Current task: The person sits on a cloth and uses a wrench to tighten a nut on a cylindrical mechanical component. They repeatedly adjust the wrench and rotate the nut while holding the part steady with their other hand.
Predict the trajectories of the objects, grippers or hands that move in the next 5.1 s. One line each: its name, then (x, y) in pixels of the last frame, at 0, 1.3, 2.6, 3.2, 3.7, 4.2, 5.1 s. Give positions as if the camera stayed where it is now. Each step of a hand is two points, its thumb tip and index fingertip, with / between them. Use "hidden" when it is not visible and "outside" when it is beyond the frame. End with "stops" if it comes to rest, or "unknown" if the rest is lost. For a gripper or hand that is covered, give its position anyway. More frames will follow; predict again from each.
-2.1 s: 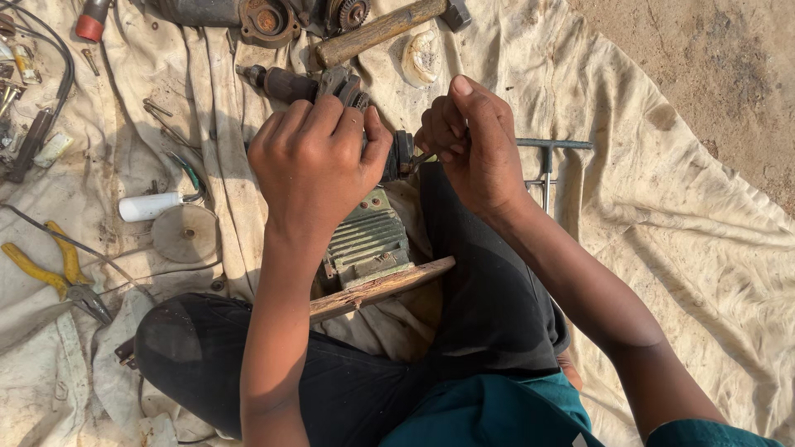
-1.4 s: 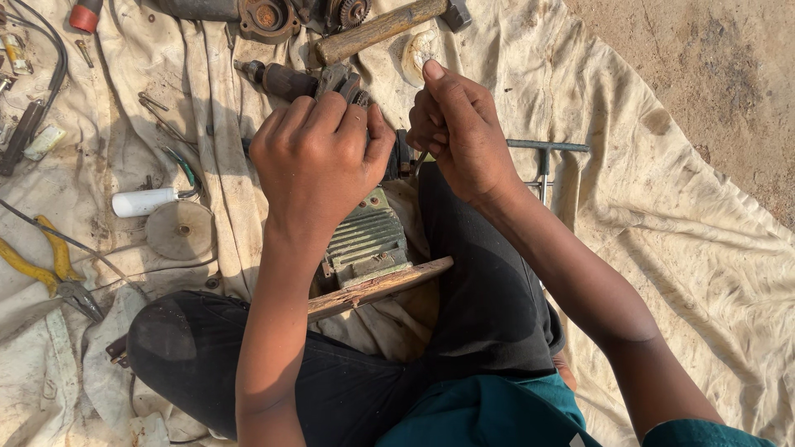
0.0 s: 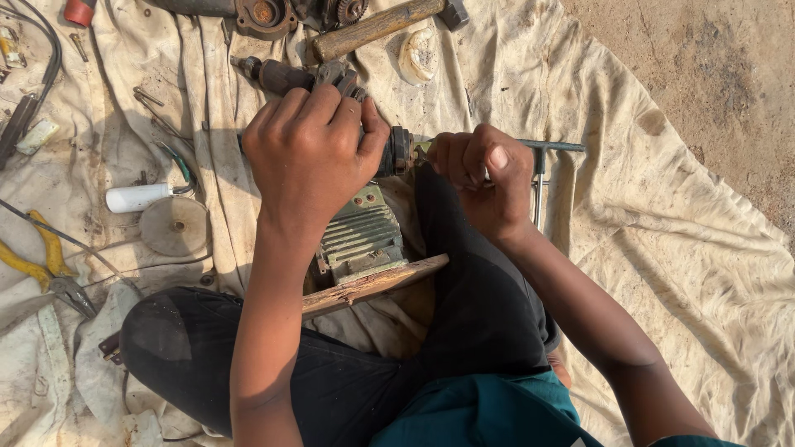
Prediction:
silver open-end wrench: (424, 155) (413, 192) (415, 181) (429, 167) (420, 149) (396, 251) (420, 157)
left hand: (361, 97)/(345, 121) (368, 96)/(350, 121) (371, 93)/(356, 116) (377, 94)/(361, 109) stops
right hand: (498, 152)/(482, 180) (389, 292)/(401, 269) (409, 263)/(435, 254) (443, 222)/(466, 230) (438, 57)/(467, 105) (387, 316)/(408, 306) (437, 82)/(458, 138)

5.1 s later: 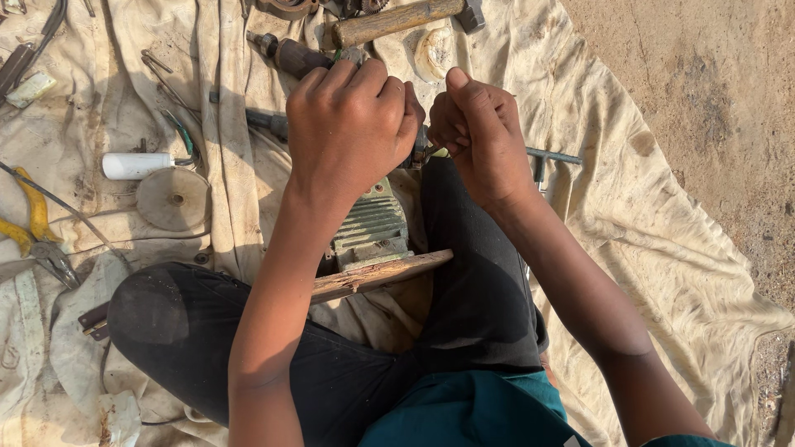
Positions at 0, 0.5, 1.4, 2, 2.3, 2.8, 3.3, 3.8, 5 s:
silver open-end wrench: (434, 150) (445, 144) (423, 181) (438, 154) (434, 155) (430, 153) (425, 174) (424, 198) (434, 154)
right hand: (460, 78)/(473, 136) (491, 63)/(503, 117) (382, 258)/(404, 261) (524, 123)/(495, 177) (517, 104)/(492, 164) (461, 70)/(471, 123) (382, 242)/(398, 247) (374, 282)/(394, 267) (483, 125)/(493, 166)

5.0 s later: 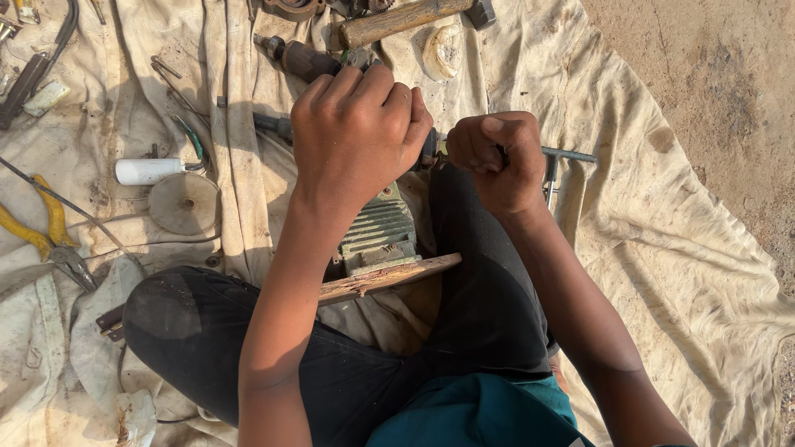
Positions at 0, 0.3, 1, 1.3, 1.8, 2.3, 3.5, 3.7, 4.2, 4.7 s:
silver open-end wrench: (442, 156) (442, 157) (437, 160) (433, 180) (438, 165) (434, 157) (445, 163) (441, 153) (438, 158) (443, 164)
right hand: (492, 127)/(502, 168) (493, 128)/(503, 168) (422, 223)/(446, 219) (395, 261)/(405, 254) (454, 216)/(467, 222) (485, 125)/(497, 161) (515, 139)/(502, 186) (511, 122)/(502, 173) (492, 115)/(498, 166) (457, 201)/(476, 213)

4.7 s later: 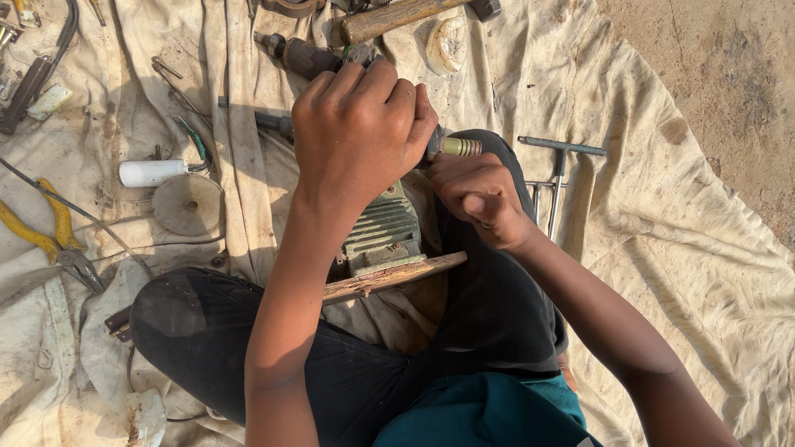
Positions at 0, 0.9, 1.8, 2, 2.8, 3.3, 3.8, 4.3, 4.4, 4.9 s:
silver open-end wrench: (447, 161) (456, 171) (451, 148) (450, 144) (442, 153) (442, 143) (468, 150) (461, 135) (460, 136) (449, 142)
dark cylindrical pump component with green spout: (435, 144) (439, 126) (309, 125) (314, 126) (316, 123) (309, 122) (314, 123) (317, 124) (317, 124) (306, 124)
left hand: (414, 84)/(395, 96) (420, 81)/(397, 96) (431, 87)/(406, 97) (435, 84)/(410, 99) (435, 78)/(411, 86) (424, 74)/(402, 87) (438, 76)/(412, 87) (435, 73)/(410, 84) (436, 73)/(412, 85) (428, 73)/(404, 87)
right hand: (462, 199)/(481, 211) (469, 250)/(473, 244) (480, 141)/(506, 159) (454, 225)/(463, 215) (424, 187)/(455, 160) (431, 165)/(443, 164) (475, 171)/(479, 158) (485, 141)/(491, 164) (483, 143)/(491, 161) (441, 161)/(453, 159)

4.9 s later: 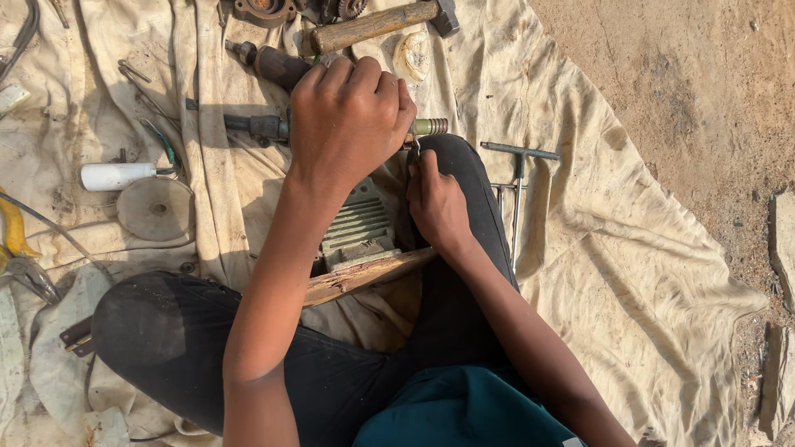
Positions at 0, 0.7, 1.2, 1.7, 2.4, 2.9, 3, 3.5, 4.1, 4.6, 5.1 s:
silver open-end wrench: (417, 149) (423, 152) (421, 154) (420, 144) (431, 171) (431, 166) (430, 165) (426, 161) (421, 158) (431, 172) (445, 162)
right hand: (411, 167)/(422, 165) (423, 167)/(432, 180) (425, 170)/(430, 191) (430, 154)/(443, 180) (425, 184)/(423, 179) (436, 179)/(429, 159) (437, 178)/(428, 158) (436, 170)/(427, 157) (419, 174)/(427, 165) (427, 191)/(432, 177) (456, 172)/(445, 155)

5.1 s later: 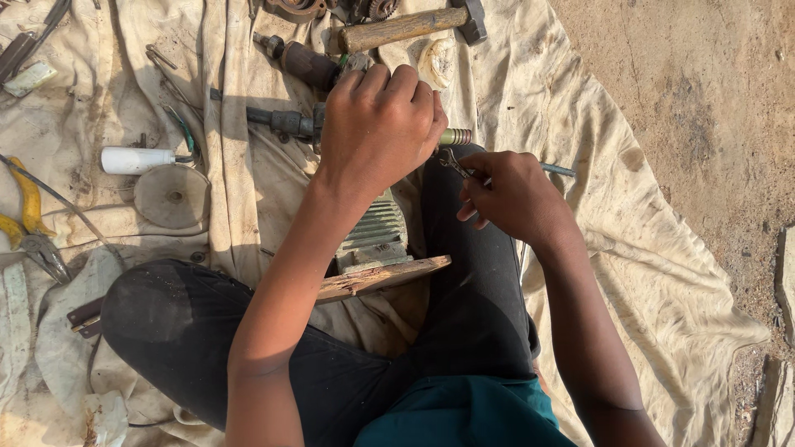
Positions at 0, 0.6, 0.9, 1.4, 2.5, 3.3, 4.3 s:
silver open-end wrench: (461, 170) (449, 153) (443, 151) (432, 160) (408, 189) (204, 150) (299, 165)
dark cylindrical pump component with green spout: (312, 125) (313, 126) (312, 126) (301, 125) (348, 161) (189, 145) (172, 135)
small rusty nut: hidden hidden hidden hidden (375, 189) (165, 145) (156, 122)
left hand: (432, 97)/(407, 99) (436, 97)/(409, 99) (434, 96)/(407, 100) (420, 91)/(399, 100) (315, 165)/(297, 193) (19, 208)/(94, 227) (32, 211)/(109, 221)
right hand: (472, 182)/(461, 163) (467, 155)/(459, 156) (456, 159)/(462, 162) (425, 179)/(429, 173) (384, 193)/(392, 196) (213, 161)/(209, 140) (308, 196)/(286, 188)

